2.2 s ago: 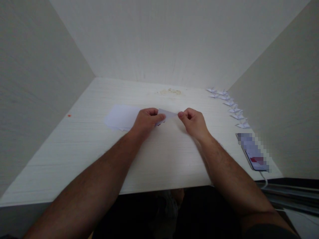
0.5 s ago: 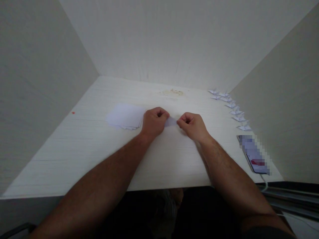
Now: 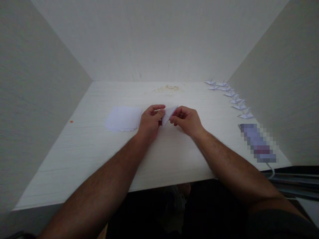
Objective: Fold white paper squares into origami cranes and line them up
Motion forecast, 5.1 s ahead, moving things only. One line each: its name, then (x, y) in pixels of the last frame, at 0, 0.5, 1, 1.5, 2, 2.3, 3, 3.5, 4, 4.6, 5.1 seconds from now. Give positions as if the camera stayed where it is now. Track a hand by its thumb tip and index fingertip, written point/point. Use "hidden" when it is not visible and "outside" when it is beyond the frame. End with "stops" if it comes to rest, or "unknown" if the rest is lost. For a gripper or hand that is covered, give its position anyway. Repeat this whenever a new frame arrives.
folded white origami paper: (168, 114) (171, 115) (171, 114) (171, 115) (171, 112) (171, 112) (171, 112) (170, 115) (170, 115) (174, 116) (176, 118)
left hand: (166, 109)/(165, 109) (172, 117)/(171, 111) (175, 119)/(172, 111) (174, 120)/(171, 111) (175, 119)/(169, 109) (174, 118)/(169, 109) (175, 119)/(169, 109) (166, 112)/(166, 112) (167, 113)/(166, 114) (171, 114)/(170, 114) (171, 117)/(171, 116)

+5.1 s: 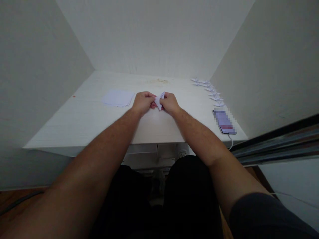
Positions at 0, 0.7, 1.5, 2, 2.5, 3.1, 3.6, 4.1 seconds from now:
folded white origami paper: (159, 100) (163, 107) (163, 106) (163, 105) (163, 106) (164, 106) (163, 103) (160, 90)
left hand: (155, 99)/(155, 98) (159, 105)/(159, 103) (160, 107)/(160, 101) (159, 105)/(159, 100) (159, 106)/(159, 101) (160, 105)/(160, 101) (159, 103)/(159, 101) (157, 91)/(157, 89)
right hand: (158, 101)/(157, 100) (161, 106)/(161, 106) (161, 106)/(162, 106) (161, 104)/(168, 102) (162, 97)/(161, 102) (158, 104)/(159, 104) (157, 102)/(157, 102) (154, 89)/(154, 89)

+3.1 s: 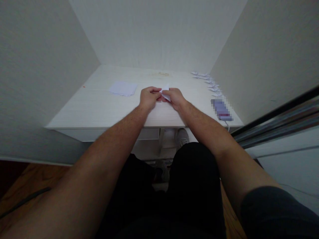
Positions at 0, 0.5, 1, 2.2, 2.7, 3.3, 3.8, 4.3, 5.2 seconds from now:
folded white origami paper: (165, 94) (165, 92) (162, 80) (156, 74) (155, 75) (155, 77) (155, 79) stops
left hand: (162, 94)/(162, 90) (161, 91)/(161, 89) (159, 81)/(159, 78) (154, 78)/(151, 76) (156, 79)/(154, 78) (158, 79)/(154, 81) (158, 80)/(155, 81) (158, 79)/(158, 79) (158, 81)/(155, 85)
right hand: (161, 93)/(161, 93) (159, 91)/(160, 90) (157, 79)/(157, 79) (155, 81)/(155, 80) (158, 76)/(157, 79) (159, 77)/(161, 79) (158, 77)/(159, 78) (158, 75)/(158, 77) (156, 78)/(159, 81)

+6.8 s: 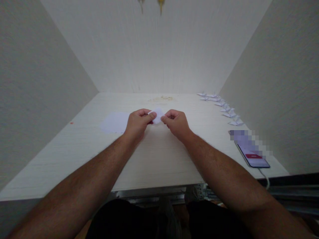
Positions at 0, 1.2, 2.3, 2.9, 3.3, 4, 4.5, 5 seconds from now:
folded white origami paper: (158, 117) (160, 114) (160, 116) (157, 122) (162, 128) (162, 122) stops
left hand: (157, 113)/(154, 115) (158, 117)/(157, 122) (159, 122)/(157, 125) (157, 118)/(155, 122) (162, 124)/(158, 127) stops
right hand: (160, 118)/(164, 121) (163, 115)/(167, 119) (164, 116)/(168, 120) (161, 123)/(165, 124) (160, 118)/(164, 123) (163, 112)/(167, 118) (167, 115)/(172, 113) (203, 125)/(214, 120)

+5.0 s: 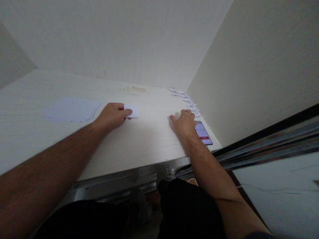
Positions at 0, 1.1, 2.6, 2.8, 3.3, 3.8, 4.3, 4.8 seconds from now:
folded white origami paper: (132, 112) (131, 111) (126, 107) (126, 106) (128, 110) (130, 110) (128, 110) (126, 110)
left hand: (132, 114)/(130, 117) (132, 113)/(130, 116) (127, 107)/(123, 106) (127, 105)/(121, 105) (125, 106)/(124, 105) (125, 107)/(124, 108) (124, 107)/(122, 109) (122, 107)/(119, 107)
right hand: (171, 116)/(180, 112) (165, 110)/(173, 107) (129, 105)/(132, 101) (130, 107)/(130, 104) (130, 107)/(131, 107) stops

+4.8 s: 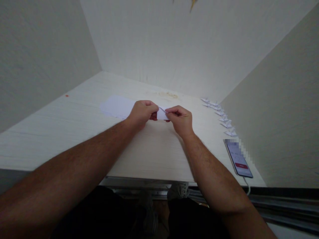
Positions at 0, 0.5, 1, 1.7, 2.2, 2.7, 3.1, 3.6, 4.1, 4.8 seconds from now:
left hand: (159, 111)/(157, 111) (160, 110)/(157, 110) (163, 110)/(160, 111) (165, 111)/(160, 109) (163, 113)/(161, 109) (163, 111)/(161, 106) (164, 114)/(163, 107) (165, 113)/(160, 105) (166, 114)/(161, 114) (164, 111)/(161, 113)
right hand: (166, 113)/(166, 112) (165, 115)/(166, 115) (166, 116)/(166, 115) (163, 115)/(166, 114) (166, 112)/(168, 110) (163, 114)/(167, 117) (161, 116)/(164, 117) (161, 115)/(165, 119) stops

